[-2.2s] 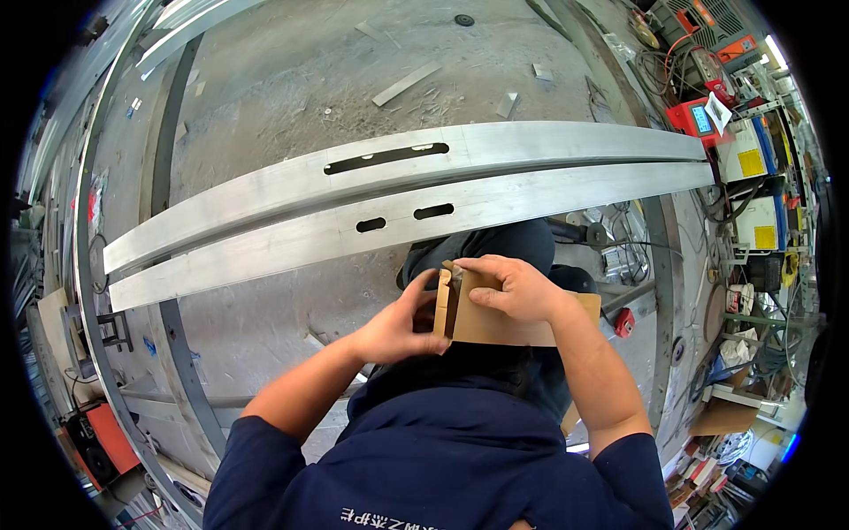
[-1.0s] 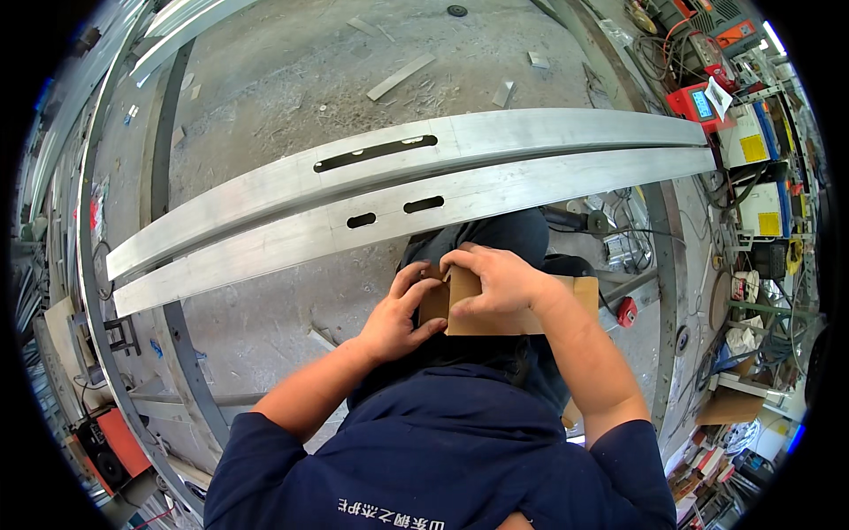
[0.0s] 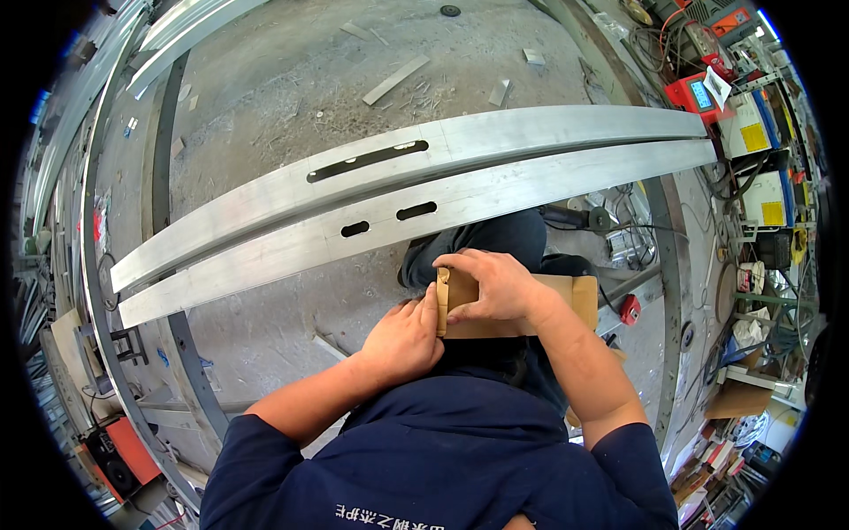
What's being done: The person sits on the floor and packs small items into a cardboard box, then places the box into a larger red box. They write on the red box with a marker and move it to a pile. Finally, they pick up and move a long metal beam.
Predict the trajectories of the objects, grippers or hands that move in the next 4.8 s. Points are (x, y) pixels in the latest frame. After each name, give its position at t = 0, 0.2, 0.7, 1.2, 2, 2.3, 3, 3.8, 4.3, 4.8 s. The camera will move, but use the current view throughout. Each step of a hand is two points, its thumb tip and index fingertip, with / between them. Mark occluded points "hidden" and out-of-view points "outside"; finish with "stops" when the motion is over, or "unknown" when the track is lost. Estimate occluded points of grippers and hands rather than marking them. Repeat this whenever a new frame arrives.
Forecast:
left hand: (434, 337)/(428, 286) (442, 330)/(435, 291) (437, 298)/(442, 276) (439, 301)/(441, 275) (442, 302)/(444, 277) (444, 290)/(445, 266) (439, 279)/(445, 274) (436, 279)/(434, 275) (442, 280)/(441, 281) (439, 279)/(443, 281)
right hand: (451, 315)/(440, 262) (450, 317)/(436, 262) (450, 314)/(434, 260) (448, 314)/(434, 260) (450, 299)/(444, 261) (452, 294)/(448, 264) (452, 296)/(450, 266) (451, 298)/(454, 266) (480, 342)/(477, 266) (487, 332)/(482, 271)

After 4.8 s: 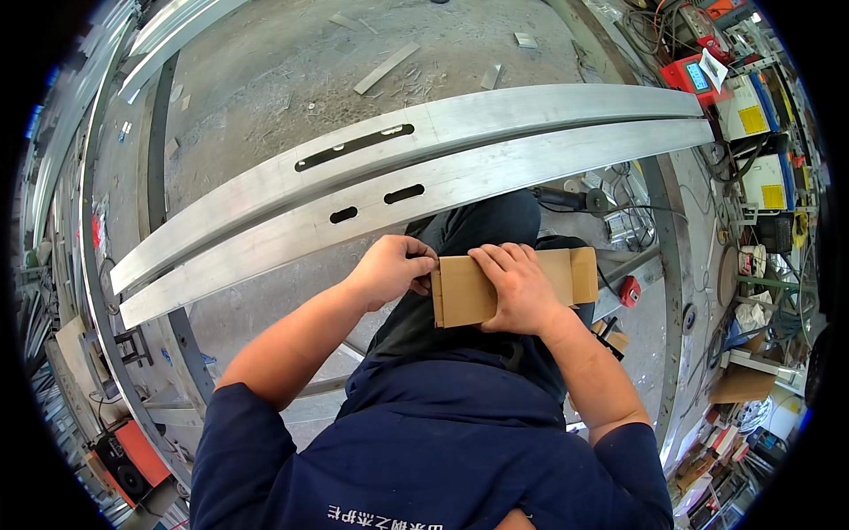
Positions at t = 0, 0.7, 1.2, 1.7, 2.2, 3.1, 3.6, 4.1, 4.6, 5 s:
small brown cardboard box: (512, 285) (514, 285) (517, 291) (542, 269) (432, 278) (547, 282) (564, 292) (494, 276) (522, 293) (532, 290)
left hand: (431, 262)/(435, 264) (440, 290)/(437, 256) (448, 313)/(437, 265) (417, 224)/(460, 235) (497, 222)/(508, 257) (499, 303)/(515, 259) (497, 238)/(524, 204) (461, 231)/(490, 210) (505, 253)/(525, 255) (529, 251)/(538, 247)
right hand: (482, 315)/(474, 253) (479, 312)/(479, 247) (475, 315)/(486, 246) (457, 270)/(461, 228) (539, 358)/(556, 308) (544, 350)/(597, 294) (579, 365)/(629, 326) (647, 326)/(661, 333) (641, 341)/(658, 344) (639, 334)/(656, 331)

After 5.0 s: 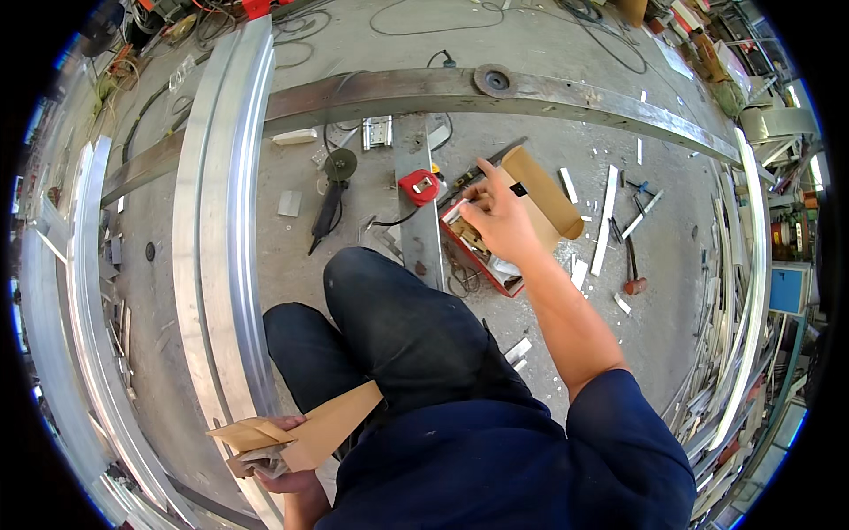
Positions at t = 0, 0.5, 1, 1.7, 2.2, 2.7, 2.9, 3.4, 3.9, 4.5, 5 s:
small brown cardboard box: (302, 435) (292, 410) (299, 390) (295, 344) (296, 370) (316, 434) (343, 456) (362, 466) (367, 462) (353, 455) (358, 451)
flat metal strike plate: hidden (394, 253) (394, 253) hidden hidden (498, 321) outside outside outside outside outside
left hand: (250, 471)/(270, 420) (237, 442)/(247, 393) (220, 406)/(264, 397) (255, 357)/(267, 364) (273, 407)/(279, 371) (328, 490)/(301, 419) (378, 496)/(322, 451) (402, 499)/(344, 468) (409, 493)/(346, 460) (391, 489)/(331, 447) (391, 480)/(330, 442)
right hand: (461, 207)/(475, 164) (454, 279)/(454, 265) (420, 286)/(429, 275) (427, 281)/(430, 277) (497, 300)/(498, 300) (562, 284)/(555, 263) (516, 503)/(496, 509) outside outside outside outside

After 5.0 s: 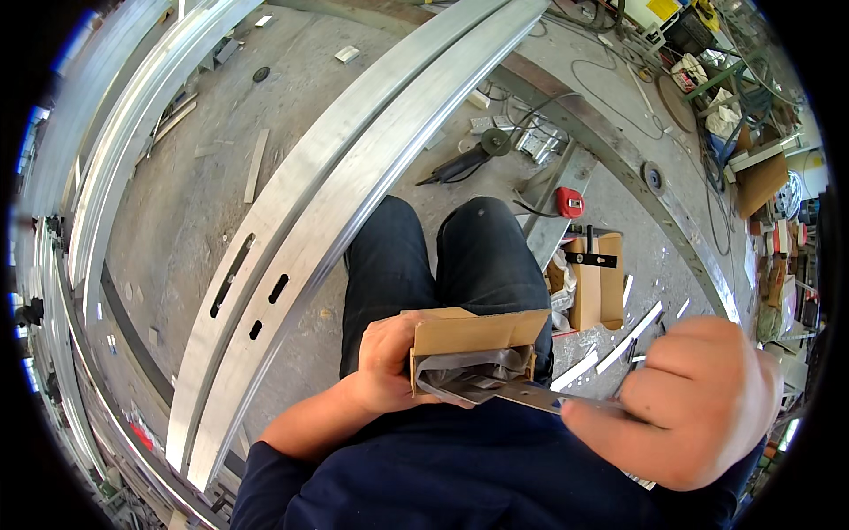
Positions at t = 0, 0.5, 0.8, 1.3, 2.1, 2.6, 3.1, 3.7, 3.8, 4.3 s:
small brown cardboard box: (471, 351) (461, 347) (466, 349) (468, 342) (463, 273) (456, 265) (468, 272) (468, 281) (467, 280) (452, 278)
flat metal strike plate: (544, 399) (532, 398) (501, 385) hidden hidden hidden hidden hidden hidden hidden
left hand: (471, 401)/(451, 325) (466, 405)/(447, 326) (477, 400)/(455, 328) (468, 396)/(445, 321) (441, 311)/(409, 272) (444, 300)/(430, 270) (447, 299)/(438, 287) (472, 322)/(459, 310) (471, 325)/(460, 299) (434, 263)/(423, 233)
right hand: (612, 429)/(589, 412) (585, 445)/(573, 430) (550, 415)/(528, 401) (550, 368)/(555, 340) (505, 287)/(517, 271) (491, 297)/(503, 267) (489, 298)/(515, 221) (517, 333)/(533, 263) (505, 331)/(507, 300) (485, 254)/(474, 239)

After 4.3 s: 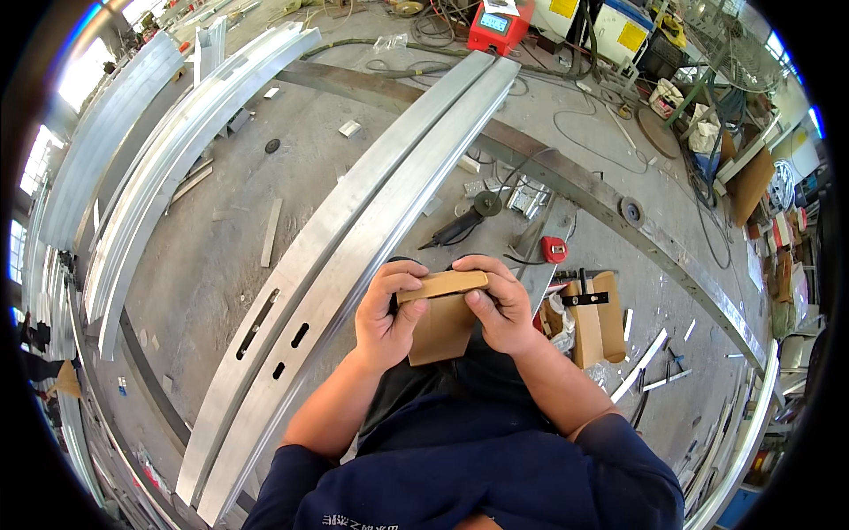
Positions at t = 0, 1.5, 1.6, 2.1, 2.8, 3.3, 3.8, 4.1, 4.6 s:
small brown cardboard box: (442, 314) (441, 316) (440, 318) (446, 273) (321, 236) (345, 228) stops
black door handle with backplate: (585, 298) (585, 298) (585, 298) (585, 298) (585, 298) (585, 298) (585, 298) (585, 298) (606, 310)
white protective bag: (561, 327) (561, 327) (561, 327) (561, 327) (561, 327) (561, 327) (561, 327) (562, 313) (578, 308)
left hand: (427, 303)/(417, 281) (429, 313)/(430, 296) (428, 316)/(427, 295) (417, 322)/(408, 307) (279, 261)/(273, 250) (305, 246)/(282, 224) (383, 241)/(367, 223) (406, 245)/(393, 228) (432, 263)/(416, 250)
right hand: (468, 295)/(458, 284) (471, 302)/(464, 289) (466, 308)/(461, 293) (476, 220)/(474, 207) (360, 215)/(375, 204) (569, 311)/(570, 317) (548, 342)/(550, 338) (555, 323)/(571, 328) (595, 313)/(593, 319)

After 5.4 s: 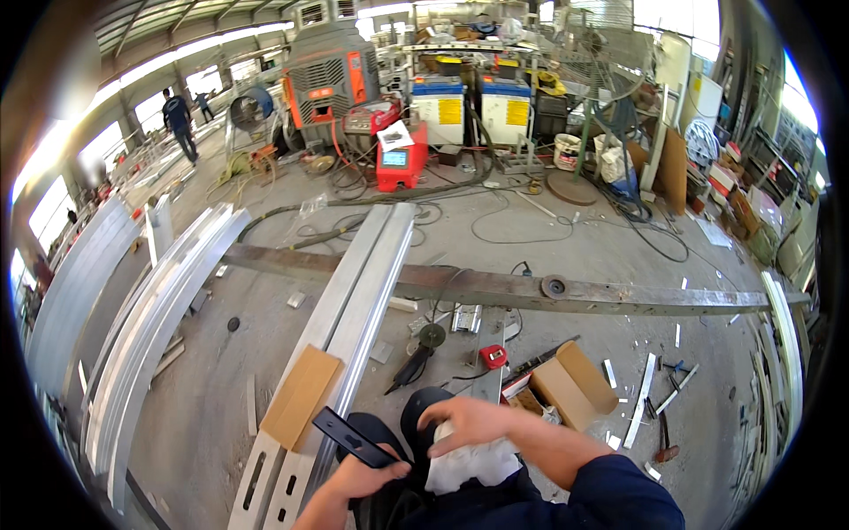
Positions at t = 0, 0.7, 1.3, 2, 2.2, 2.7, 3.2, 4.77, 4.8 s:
black door handle with backplate: (356, 440) hidden hidden (405, 465) (422, 455) (465, 428) (507, 397) hidden hidden
white protective bag: (471, 462) (421, 455) (404, 441) (377, 432) (378, 453) (386, 466) (382, 462) (348, 468) (359, 474)
left hand: (409, 468)/(403, 464) (431, 476)/(434, 455) (390, 456)/(403, 441) (330, 464)/(328, 455) (326, 487)/(330, 477) (385, 452)/(369, 471) (384, 449)/(377, 459) (402, 426)/(398, 425) (407, 428)/(404, 426)
right hand: (434, 448)/(427, 430) (469, 386)/(469, 381) (448, 398)/(439, 396) (452, 413)/(441, 400) (463, 430)/(448, 406) (455, 477)/(457, 458) (542, 432)/(548, 411) (471, 467)/(454, 456) (471, 469)/(455, 456)

